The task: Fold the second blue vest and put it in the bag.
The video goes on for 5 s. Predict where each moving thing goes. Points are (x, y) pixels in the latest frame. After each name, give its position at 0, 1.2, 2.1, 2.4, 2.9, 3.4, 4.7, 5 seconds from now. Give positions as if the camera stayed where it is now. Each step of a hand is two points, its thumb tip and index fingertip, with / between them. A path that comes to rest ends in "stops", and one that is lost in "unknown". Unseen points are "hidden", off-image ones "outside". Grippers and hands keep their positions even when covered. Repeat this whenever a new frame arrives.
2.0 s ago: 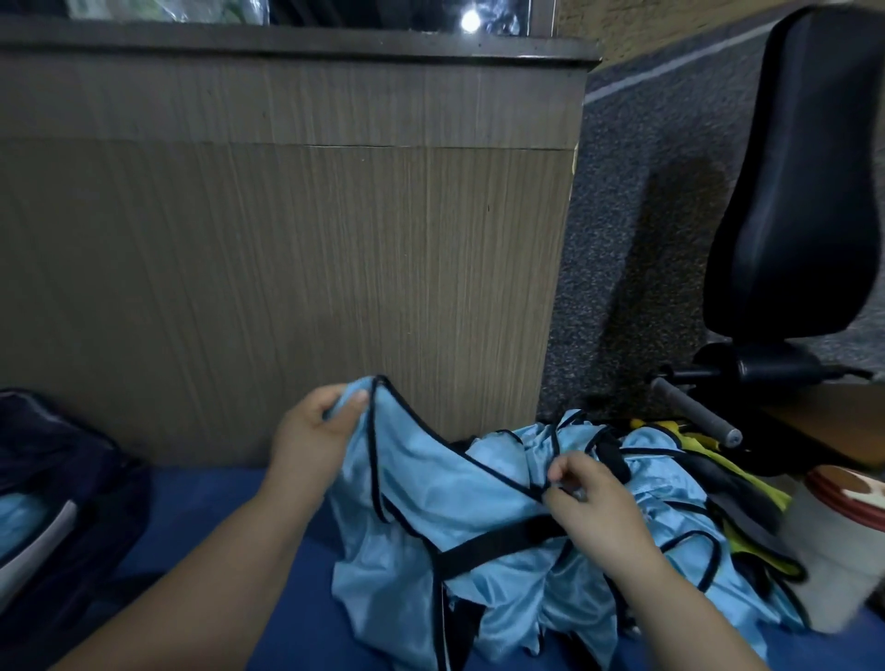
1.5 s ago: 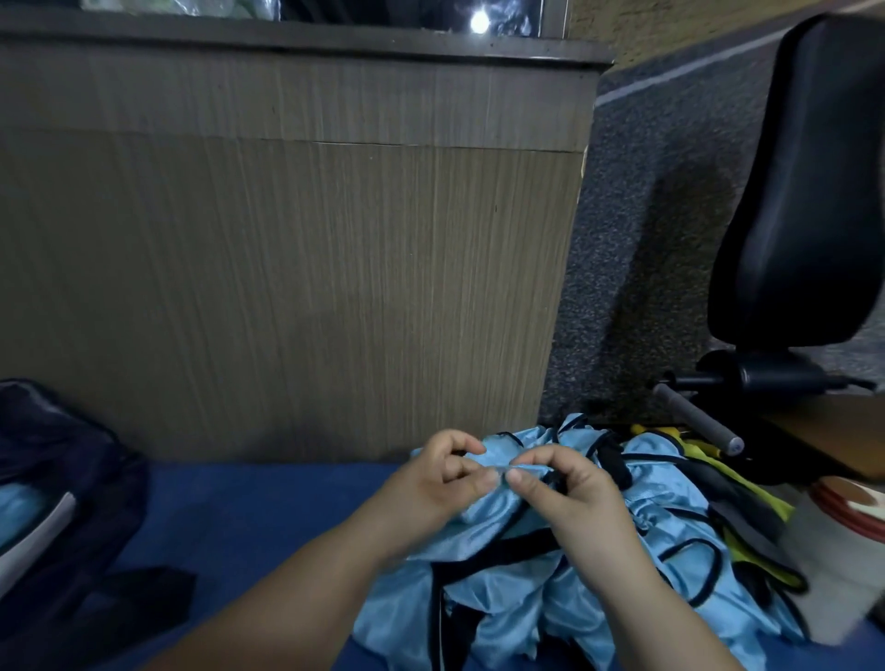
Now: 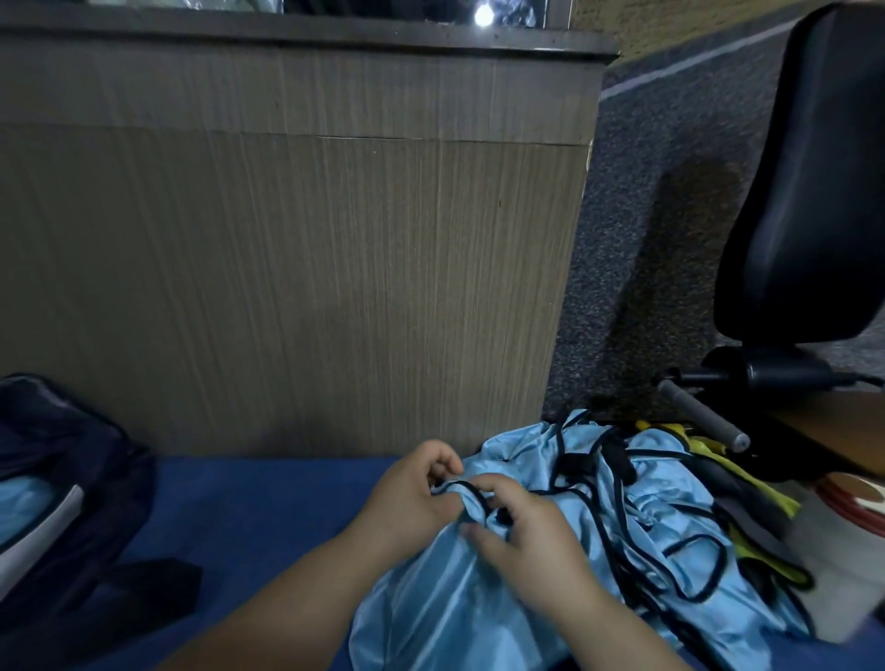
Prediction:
light blue vest with black trim: (449, 602) (477, 582) (509, 588) (498, 592) (420, 581) (471, 585) (342, 487) (263, 458)
left hand: (464, 497)/(463, 479) (457, 450)/(465, 481) (506, 523)/(520, 458) (521, 514)/(526, 463) (453, 479)/(461, 441) (393, 463)/(407, 433) (200, 262)/(216, 250) (97, 73)/(95, 87)
right hand: (449, 529)/(454, 485) (493, 505)/(510, 516) (523, 490)/(536, 476) (519, 486)/(542, 458) (430, 623)/(439, 568) (545, 501)/(552, 500) (523, 289)/(463, 272) (457, 142)/(483, 133)

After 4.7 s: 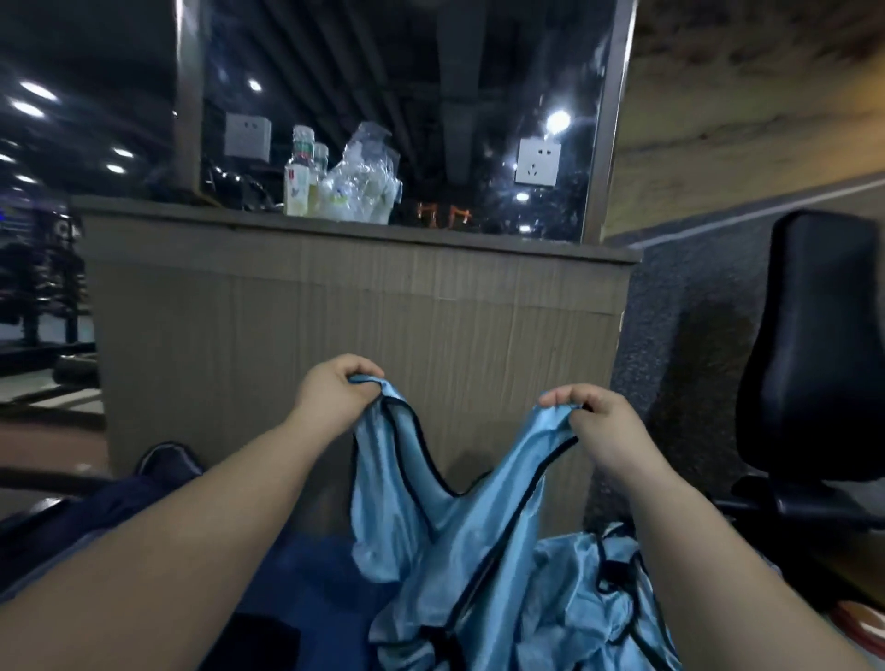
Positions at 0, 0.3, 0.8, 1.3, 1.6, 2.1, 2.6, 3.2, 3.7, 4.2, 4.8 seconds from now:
light blue vest with black trim: (456, 553) (422, 522) (405, 469) (391, 458) (403, 477) (478, 472) (466, 483) (464, 483) (464, 494) (429, 500) (425, 490)
left hand: (373, 385)/(383, 378) (359, 289)/(358, 297) (258, 186)/(247, 213) (278, 143)/(264, 157) (303, 199)/(320, 201) (498, 317)/(500, 276) (491, 289)/(493, 275) (472, 297)/(494, 291) (476, 285)/(499, 292) (471, 318)/(450, 296) (475, 239)/(468, 231)
right hand: (583, 423)/(545, 408) (552, 341)/(566, 336) (596, 284)/(615, 255) (613, 237)/(623, 257) (603, 242)/(601, 261) (489, 251)/(489, 268) (497, 269)/(489, 289) (494, 309)/(517, 314) (494, 290)/(492, 309) (482, 319)/(500, 314) (514, 215)/(511, 238)

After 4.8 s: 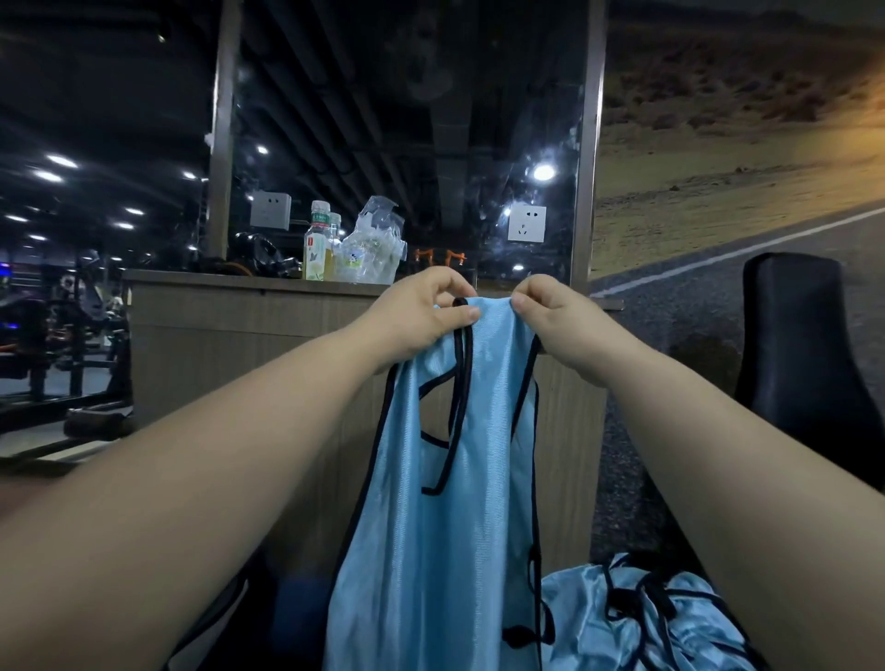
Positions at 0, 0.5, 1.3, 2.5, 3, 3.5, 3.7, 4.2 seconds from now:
light blue vest with black trim: (449, 519) (432, 548) (461, 541) (477, 554) (469, 572) (455, 556) (462, 553) (464, 567)
left hand: (481, 310)/(475, 304) (447, 317)/(433, 319) (321, 326)/(321, 331) (387, 310)/(376, 317) (459, 333)/(450, 349) (477, 338)/(471, 343) (469, 336)/(464, 329) (436, 366)/(442, 326)
right hand: (510, 290)/(509, 308) (545, 300)/(541, 314) (579, 335)/(606, 298) (652, 351)/(645, 353) (527, 342)/(507, 333) (479, 357)/(467, 322) (473, 384)/(443, 326) (450, 392)/(425, 346)

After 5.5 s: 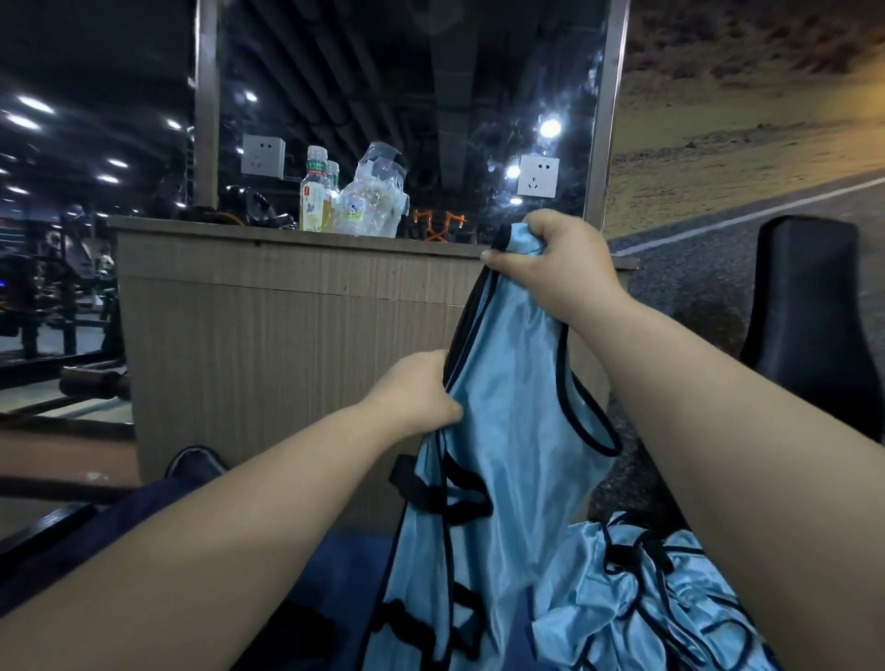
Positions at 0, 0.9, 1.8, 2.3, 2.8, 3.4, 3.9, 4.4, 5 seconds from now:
light blue vest with black trim: (495, 470) (480, 518) (482, 528) (474, 532) (480, 538) (469, 543) (434, 563) (412, 655) (443, 658)
left hand: (456, 407)/(461, 392) (450, 423)/(459, 397) (498, 458)/(481, 402) (445, 471)/(458, 428) (421, 499)/(441, 463) (398, 526)/(420, 471) (325, 501)/(335, 499) (349, 544)/(352, 532) (507, 656)/(488, 598)
right hand: (482, 252)/(523, 259) (528, 334)/(546, 318) (470, 397)/(491, 399) (470, 421)/(496, 407) (507, 418)/(536, 406) (527, 418)/(559, 410) (526, 491)/(556, 479) (556, 547)/(560, 534) (612, 542)/(612, 533)

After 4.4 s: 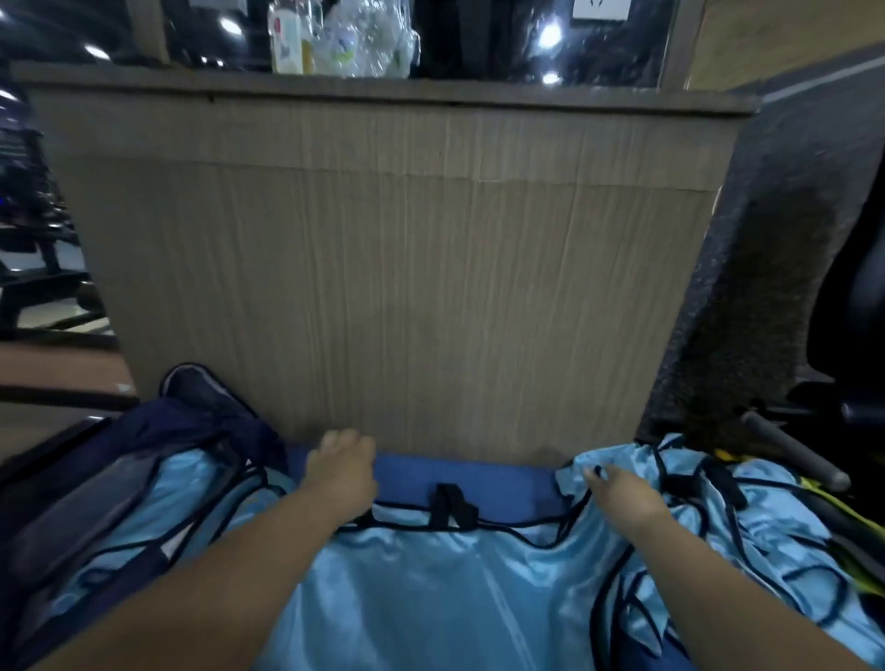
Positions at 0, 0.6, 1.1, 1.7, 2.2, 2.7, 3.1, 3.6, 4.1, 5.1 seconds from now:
light blue vest with black trim: (436, 588) (471, 593) (524, 608) (477, 607) (458, 608) (453, 609) (445, 618) (445, 618) (437, 604) (490, 579)
left hand: (361, 473)/(365, 458) (543, 593)/(520, 526) (589, 573)/(574, 544) (509, 515)/(516, 522) (465, 525)/(468, 512) (412, 521)/(414, 496) (481, 578)/(457, 510) (503, 566)/(510, 536) (515, 596)/(515, 542) (536, 564)/(522, 519)
right hand: (603, 478)/(607, 461) (676, 476)/(677, 465) (671, 465)/(658, 458) (558, 487)/(543, 470) (590, 664)/(554, 628) outside/(549, 648) (573, 552)/(567, 553) (568, 531)/(562, 523) (565, 506)/(566, 528) (596, 501)/(595, 515)

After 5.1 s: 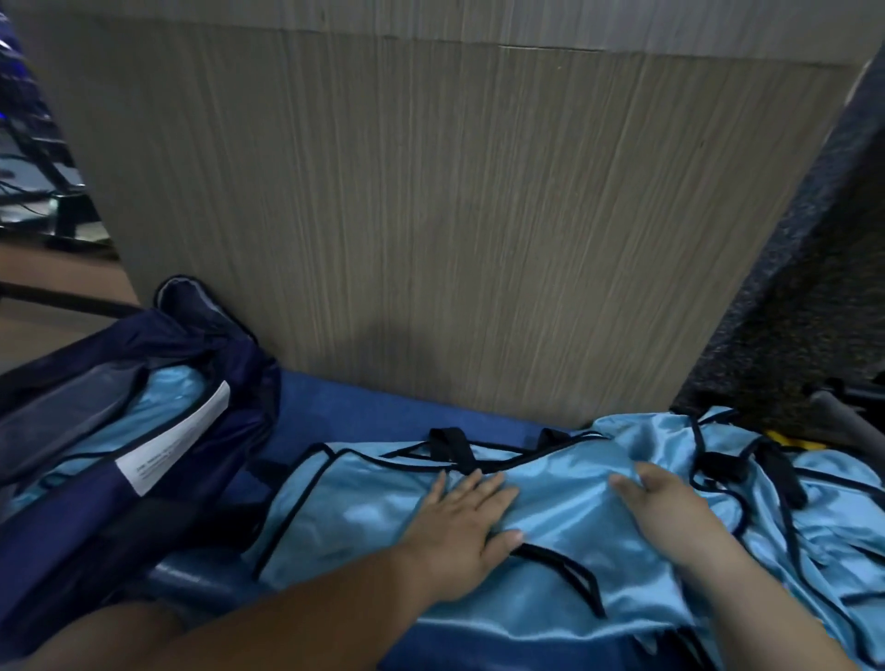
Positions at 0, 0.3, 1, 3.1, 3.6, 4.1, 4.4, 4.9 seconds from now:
light blue vest with black trim: (470, 540) (520, 541) (423, 527) hidden hidden (472, 509) (467, 523) (471, 521)
left hand: (522, 534)/(519, 480) (543, 492)/(542, 475) (400, 456)/(408, 456) unknown
right hand: (608, 473)/(605, 487) (641, 450)/(630, 455) (437, 479)/(448, 428) unknown

